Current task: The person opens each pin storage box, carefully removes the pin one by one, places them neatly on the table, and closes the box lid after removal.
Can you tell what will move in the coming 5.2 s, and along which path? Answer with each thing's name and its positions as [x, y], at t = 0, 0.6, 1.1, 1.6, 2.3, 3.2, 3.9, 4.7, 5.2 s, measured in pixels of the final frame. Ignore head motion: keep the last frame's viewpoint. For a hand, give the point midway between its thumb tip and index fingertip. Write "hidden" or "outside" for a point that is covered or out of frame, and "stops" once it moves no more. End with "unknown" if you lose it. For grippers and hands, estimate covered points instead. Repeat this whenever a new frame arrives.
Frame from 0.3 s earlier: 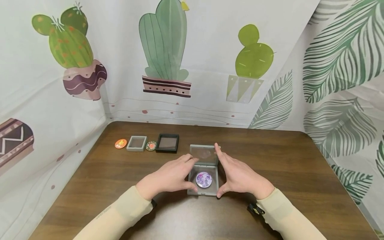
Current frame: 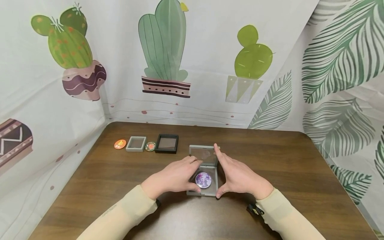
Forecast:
purple round pin: [203, 180] [204, 180] [204, 180] [204, 181] [202, 180] [186, 176] [163, 174] [143, 166] [128, 163]
left hand: [197, 175] [199, 179] [199, 181] [200, 181] [198, 179] [182, 176] [161, 173] [140, 165] [126, 161]

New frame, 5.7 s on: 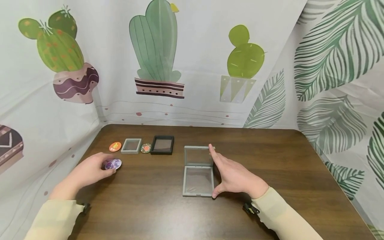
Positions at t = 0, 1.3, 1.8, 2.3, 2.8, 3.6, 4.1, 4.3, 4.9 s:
purple round pin: [113, 164] [106, 166] stops
left hand: [112, 164] [103, 166] [104, 165] [105, 155] [126, 154] [170, 151] [186, 147] stops

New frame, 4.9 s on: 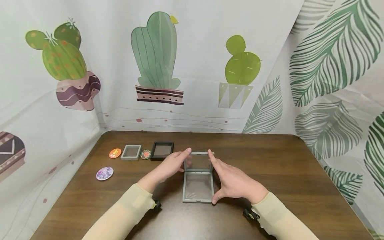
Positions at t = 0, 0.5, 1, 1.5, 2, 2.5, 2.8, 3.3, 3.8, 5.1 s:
left hand: [186, 153] [186, 156] [186, 158] [186, 162] [186, 166] [187, 169] [186, 171] [187, 175] [189, 180] [190, 185]

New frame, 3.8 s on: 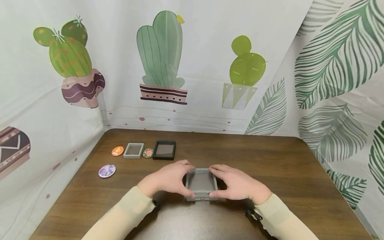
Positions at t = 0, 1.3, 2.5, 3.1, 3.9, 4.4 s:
large gray pin box with clear lid: [202, 184] [202, 184] [202, 184] [203, 184] [190, 181] [172, 180]
left hand: [191, 180] [192, 185] [195, 185] [197, 183] [184, 179] [166, 178]
right hand: [206, 179] [206, 183] [206, 182] [206, 181] [196, 174] [182, 177]

